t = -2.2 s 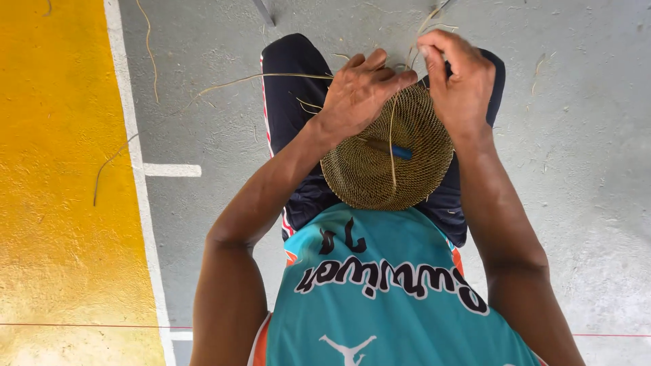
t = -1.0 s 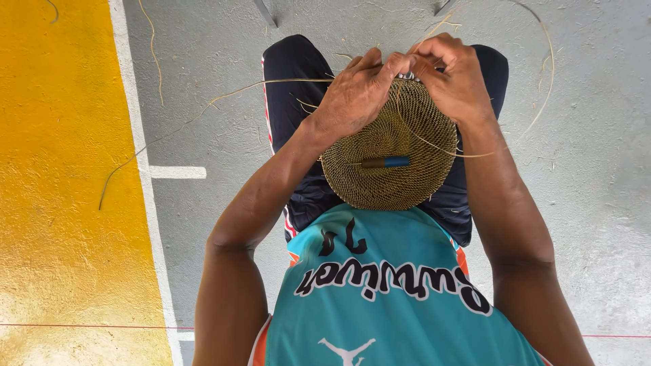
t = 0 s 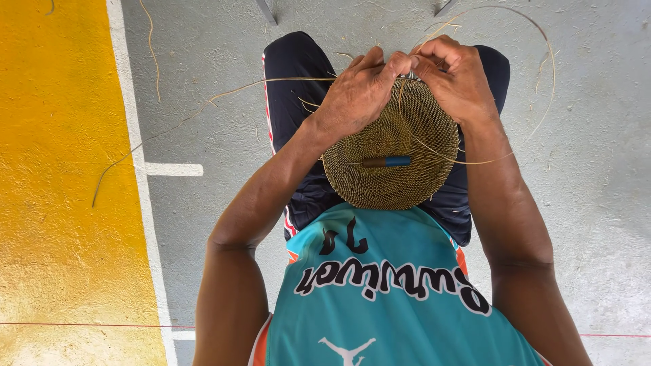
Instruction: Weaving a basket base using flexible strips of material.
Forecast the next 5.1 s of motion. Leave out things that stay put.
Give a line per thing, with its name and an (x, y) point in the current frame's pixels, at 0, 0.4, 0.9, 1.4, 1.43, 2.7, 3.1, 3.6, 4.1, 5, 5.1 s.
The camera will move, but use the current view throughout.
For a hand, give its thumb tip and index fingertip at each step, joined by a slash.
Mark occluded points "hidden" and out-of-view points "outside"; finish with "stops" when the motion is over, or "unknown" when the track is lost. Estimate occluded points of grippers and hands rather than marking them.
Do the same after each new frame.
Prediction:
flat pale weaving strip: (553, 81) (552, 78) (536, 63) (475, 117) (475, 118) (434, 126) (411, 135) (347, 52) (464, 163) (475, 191) (464, 180)
long thin core strip: (249, 84) (250, 83) (252, 79) (249, 77) (251, 79) (257, 83) (270, 74) (265, 56) (273, 84) (275, 76) (273, 67)
left hand: (394, 79)/(404, 63) (390, 77)/(402, 61) (398, 75)/(394, 69) (398, 85)/(408, 76) (397, 84)/(408, 76) (391, 82)/(403, 74) (395, 74)/(404, 62) (406, 87)/(427, 64) (396, 95)/(376, 78) (400, 84)/(388, 68) (400, 81)/(399, 70)
right hand: (409, 60)/(413, 60) (407, 64)/(408, 65) (418, 68)/(427, 62) (412, 46)/(415, 47) (412, 48)/(414, 49) (348, 198)/(346, 193) (350, 232)/(345, 227) (422, 93)/(432, 80) (421, 89)/(432, 89) (417, 85)/(430, 84) (416, 84)/(428, 84)

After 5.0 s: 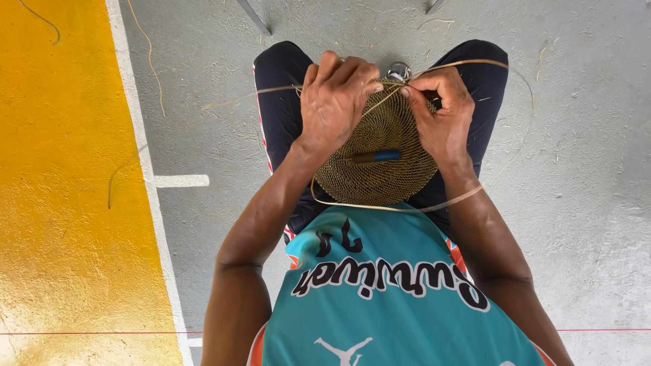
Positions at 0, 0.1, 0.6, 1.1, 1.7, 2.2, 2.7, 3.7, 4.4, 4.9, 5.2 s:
flat pale weaving strip: (468, 194) (457, 183) (421, 147) (422, 36) (391, 37) (389, 173) (346, 134) (439, 125) (433, 132) (448, 124) (443, 126)
long thin core strip: (259, 91) (257, 83) (248, 84) (242, 94) (247, 91) (229, 98) stops
left hand: (384, 90)/(372, 75) (385, 87)/(383, 76) (386, 91)/(392, 77) (382, 98)/(391, 82) (383, 88)/(391, 78) (380, 89)/(397, 79) (379, 83)/(385, 69) (375, 82)/(379, 72) stops
right hand: (403, 90)/(415, 88) (403, 88)/(414, 87) (390, 99)/(399, 87) (411, 80)/(416, 80) (388, 98)/(391, 89) (468, 124)/(459, 106) (396, 61)/(395, 58) (393, 75)/(396, 71) (392, 72)/(397, 68) (392, 72)/(396, 68) (391, 77)/(394, 72)

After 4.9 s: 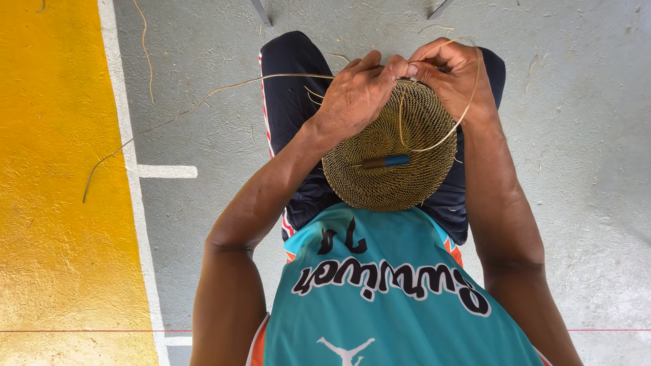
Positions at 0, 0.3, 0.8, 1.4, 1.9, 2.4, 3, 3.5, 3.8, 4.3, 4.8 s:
flat pale weaving strip: (460, 121) (455, 123) (431, 105) (438, 52) (401, 60) (442, 124) (418, 149) (360, 79) (428, 119) (448, 222) (445, 219)
long thin core strip: (246, 81) (247, 81) (248, 79) (247, 73) (262, 69) (257, 74) (260, 68) (270, 47) (269, 54) (260, 103) (256, 98)
left hand: (394, 78)/(398, 66) (392, 79)/(395, 68) (396, 82)/(398, 72) (395, 83)/(400, 74) (391, 85)/(412, 72) (391, 84)/(404, 70) (381, 81)/(399, 71) (392, 81)/(402, 65) (405, 93)/(421, 72) (393, 105)/(373, 81) (401, 93)/(381, 71)
right hand: (408, 67)/(412, 63) (406, 72)/(409, 67) (440, 54)/(436, 56) (418, 73)/(422, 71) (422, 81)/(419, 65) (379, 171)/(380, 154) (361, 193)/(362, 184) (424, 150)/(438, 121) (422, 91)/(433, 81) (420, 92)/(430, 92) (417, 90)/(426, 89)

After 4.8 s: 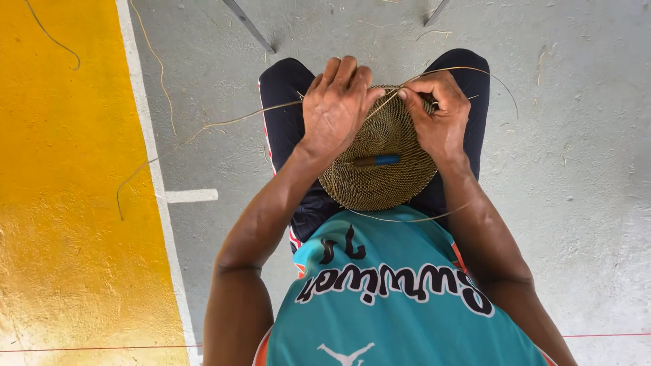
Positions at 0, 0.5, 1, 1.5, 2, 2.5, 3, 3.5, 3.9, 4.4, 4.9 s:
flat pale weaving strip: (442, 216) (441, 195) (438, 193) (441, 197) (441, 193) (441, 200) (449, 191) (466, 98) (406, 61) (393, 36) (368, 145)
long thin core strip: (246, 116) (253, 119) (242, 114) (250, 105) (252, 129) (255, 138) (256, 105) (255, 101) (255, 95) (256, 98) (258, 101)
left hand: (385, 94)/(362, 75) (376, 101)/(347, 83) (354, 93)/(332, 81) (341, 91)/(334, 78) (372, 94)/(350, 85) (374, 99)/(357, 85) (383, 81)/(380, 78) (383, 86)/(385, 77) (382, 84)/(387, 76) (379, 81)/(391, 70) (378, 86)/(390, 69)
right hand: (401, 89)/(410, 87) (398, 85)/(410, 87) (400, 87)/(412, 90) (402, 87)/(414, 89) (397, 87)/(409, 88) (392, 89)/(410, 90) (393, 108)/(404, 88) (392, 105)/(397, 105) (417, 45)/(415, 48) (395, 92)/(397, 85) (331, 232)/(335, 222)

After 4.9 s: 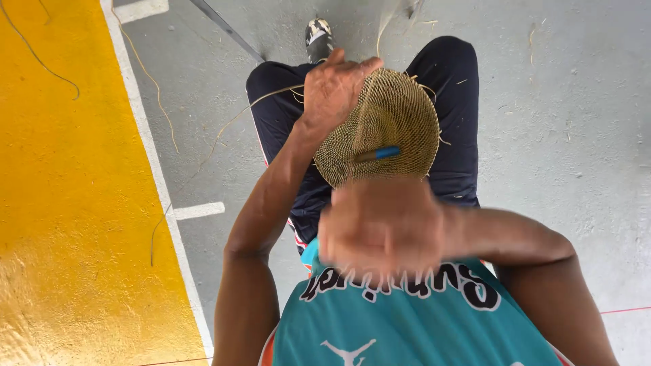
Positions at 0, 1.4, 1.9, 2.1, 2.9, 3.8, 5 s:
flat pale weaving strip: (360, 127) (398, 79) (429, 40) (448, 39) (392, 59) (440, 61) (400, 13)
left hand: (368, 75)/(378, 57) (375, 69)/(372, 53) (375, 67)/(369, 58) (374, 71)/(372, 65) (370, 72)/(381, 56) (365, 72)/(377, 58) (370, 68)/(362, 62)
right hand: (332, 218)/(335, 208) (384, 50)/(384, 53) (390, 75)/(395, 64) (393, 61)/(397, 61) (372, 112)/(363, 110) (362, 112)/(358, 107) (383, 57)/(382, 54)

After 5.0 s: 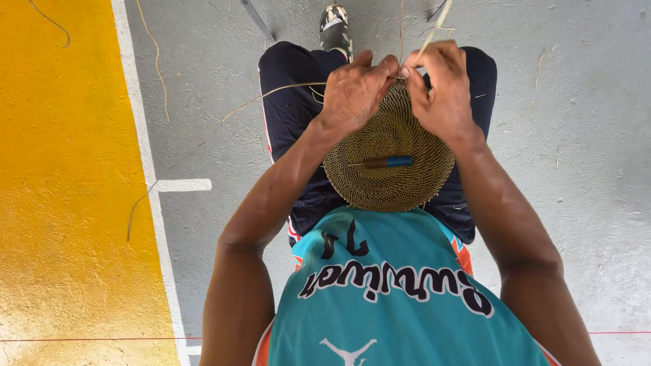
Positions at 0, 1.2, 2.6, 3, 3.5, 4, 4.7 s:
flat pale weaving strip: (435, 28) (383, 129) (444, 116) (432, 80) (433, 76) (425, 73) (430, 62)
long thin core strip: (259, 98) (263, 75) (252, 85) (257, 72) (279, 136) (265, 103) (262, 95)
left hand: (393, 78)/(387, 70) (382, 72)/(398, 62) (393, 82)/(397, 58) (395, 79)/(400, 62) (388, 103)/(367, 90) (391, 88)/(393, 82) (391, 97)/(408, 84)
right hand: (409, 69)/(410, 66) (376, 101)/(365, 104) (411, 72)/(410, 70) (450, 76)/(459, 60) (418, 91)/(425, 91) (412, 94)/(419, 92) (415, 67)/(417, 66)

